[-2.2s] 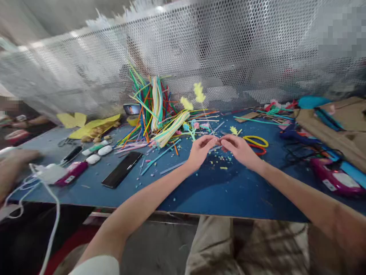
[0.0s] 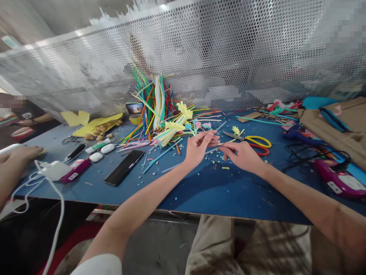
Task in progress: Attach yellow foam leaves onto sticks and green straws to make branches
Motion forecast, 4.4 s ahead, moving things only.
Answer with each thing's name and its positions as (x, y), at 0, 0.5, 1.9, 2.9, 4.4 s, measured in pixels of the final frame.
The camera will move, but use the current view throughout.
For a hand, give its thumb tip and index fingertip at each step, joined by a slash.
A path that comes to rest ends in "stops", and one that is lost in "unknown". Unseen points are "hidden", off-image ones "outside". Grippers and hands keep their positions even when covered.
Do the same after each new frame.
wire branch with two yellow leaves: (190, 127) (180, 124) (200, 132) (204, 135) (205, 135)
single yellow leaf on wire stem: (237, 131) (237, 131) (237, 131) (237, 133) (259, 87)
left hand: (213, 134)/(216, 133) (189, 121)/(191, 118) (204, 130)/(208, 132) (210, 134)/(213, 134) (214, 137)/(216, 134)
right hand: (222, 149)/(225, 158) (226, 145)/(223, 151) (228, 140)/(227, 139) (242, 145)/(246, 147) (243, 125)/(245, 125)

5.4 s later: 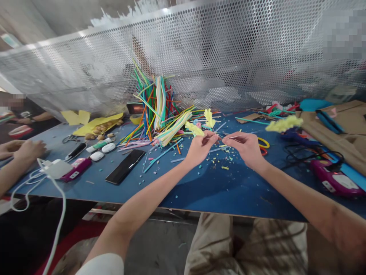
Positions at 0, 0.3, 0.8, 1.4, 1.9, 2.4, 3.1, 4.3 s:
wire branch with two yellow leaves: (208, 133) (213, 131) (215, 134) stops
single yellow leaf on wire stem: (279, 126) (274, 113) (257, 115) (246, 123) (246, 125) (249, 125) (252, 122) hidden
left hand: (219, 137)/(219, 140) (220, 136)/(221, 142) (224, 140)/(226, 142) (224, 142)/(225, 147) (226, 143)/(225, 143) stops
right hand: (225, 142)/(225, 141) (227, 136)/(226, 138) (228, 138)/(229, 137) (228, 137)/(230, 136) (227, 139)/(229, 137) (227, 139)/(229, 137) (234, 134)/(235, 131) unknown

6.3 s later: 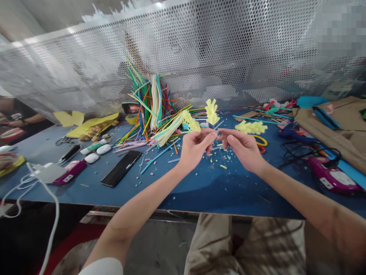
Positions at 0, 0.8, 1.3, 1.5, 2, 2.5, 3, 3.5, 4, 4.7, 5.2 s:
wire branch with two yellow leaves: (206, 128) (223, 118) (219, 123) (219, 125) (221, 126) (226, 124) stops
single yellow leaf on wire stem: (248, 128) (258, 127) (252, 134) (254, 137) (263, 124) (261, 122) (259, 123) (260, 121) (260, 124) (263, 122) (265, 122)
left hand: (216, 134)/(217, 135) (230, 125)/(228, 125) (225, 130)/(222, 132) (226, 133)/(224, 134) (228, 131)/(227, 133) (225, 132)/(229, 135) (228, 132)/(233, 138) (225, 129)/(229, 142) (233, 139)/(228, 144) (233, 135)/(237, 137) (228, 132)/(219, 128)
right hand: (228, 139)/(221, 132) (231, 126)/(228, 124) (224, 131)/(224, 129) (226, 132)/(226, 132) (229, 130)/(228, 130) (231, 127)/(231, 127) (232, 127)/(231, 127) (231, 127)/(229, 128) (231, 129)/(228, 129) (232, 128)/(229, 131) (233, 127)/(231, 129)

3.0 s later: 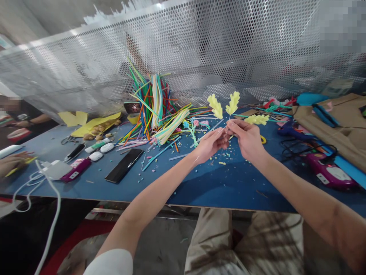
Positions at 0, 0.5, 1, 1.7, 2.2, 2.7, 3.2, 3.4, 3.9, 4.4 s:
wire branch with two yellow leaves: (226, 121) (225, 121) (225, 122) (228, 122) (226, 123) (236, 115) (228, 123) (225, 124) (221, 125) (221, 123)
single yellow leaf on wire stem: (255, 120) (256, 118) (256, 121) (258, 119) (260, 119) (261, 117) (245, 118) (245, 118) (256, 121) (252, 119)
left hand: (225, 129)/(231, 135) (223, 126)/(226, 139) (230, 136)/(226, 141) (230, 132)/(235, 134) (225, 129)/(217, 125) (225, 131)/(219, 130) (224, 133)/(229, 136) (225, 136)/(227, 137) (228, 137)/(224, 139) (226, 134)/(224, 137)
right hand: (230, 124)/(228, 124) (228, 125)/(227, 126) (228, 126)/(226, 127) (229, 125)/(226, 128) (230, 124)/(228, 126) (236, 118)/(234, 120) (229, 126)/(228, 129) (227, 128)/(227, 132) (227, 129)/(226, 131) (227, 129)/(225, 129)

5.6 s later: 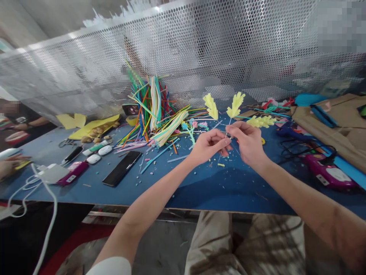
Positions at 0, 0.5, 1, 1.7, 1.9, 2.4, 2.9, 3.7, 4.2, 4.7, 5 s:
wire branch with two yellow leaves: (225, 124) (223, 127) (227, 129) (227, 123) (226, 124) (228, 119) (221, 127) (217, 131) (218, 131) (224, 127) (221, 133)
single yellow leaf on wire stem: (259, 122) (267, 124) (266, 112) (264, 122) (262, 125) (256, 115) (244, 119) (253, 117) (255, 121) (253, 114) (239, 120)
left hand: (232, 142)/(227, 143) (236, 145)/(234, 148) (230, 138)/(231, 140) (229, 138)/(228, 137) (228, 139)/(226, 138) (225, 139)/(233, 135) (224, 144)/(229, 147) (228, 148)/(226, 151) (226, 144)/(223, 147) (230, 144)/(234, 146) (229, 154)/(231, 157)
right hand: (228, 128)/(230, 132) (229, 132)/(230, 138) (231, 129)/(232, 131) (231, 126)/(229, 130) (230, 128)/(228, 131) (230, 124)/(232, 127) (224, 132)/(225, 134) (223, 134)/(225, 138) (224, 133)/(224, 136) (227, 131)/(228, 135) (225, 138)/(227, 142)

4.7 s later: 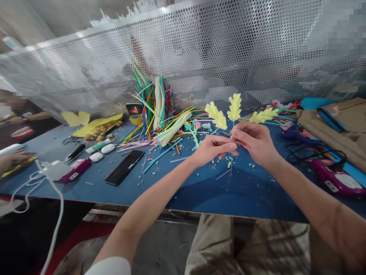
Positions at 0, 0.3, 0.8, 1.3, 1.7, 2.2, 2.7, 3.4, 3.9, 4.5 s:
wire branch with two yellow leaves: (230, 128) (228, 134) (225, 133) (222, 131) (226, 129) (198, 127) (191, 131) (198, 137) (199, 167) (199, 168)
single yellow leaf on wire stem: (262, 116) (246, 122) (257, 116) (258, 126) (264, 116) (215, 97) (195, 107) (204, 125) (189, 148) (191, 153)
left hand: (237, 146)/(240, 148) (236, 156)/(237, 159) (235, 154)/(234, 152) (232, 144)/(228, 150) (236, 146)/(234, 148) (219, 129)/(218, 134) (208, 126)/(210, 131) (229, 145)/(230, 149) (223, 149)/(224, 155) (224, 159)/(226, 164)
right hand: (234, 133)/(234, 137) (232, 140)/(234, 144) (231, 138)/(233, 142) (230, 135)/(231, 137) (233, 132)/(233, 136) (227, 135)/(223, 136) (226, 138)/(223, 139) (235, 131)/(233, 133) (227, 154)/(226, 158) (238, 170)/(229, 158)

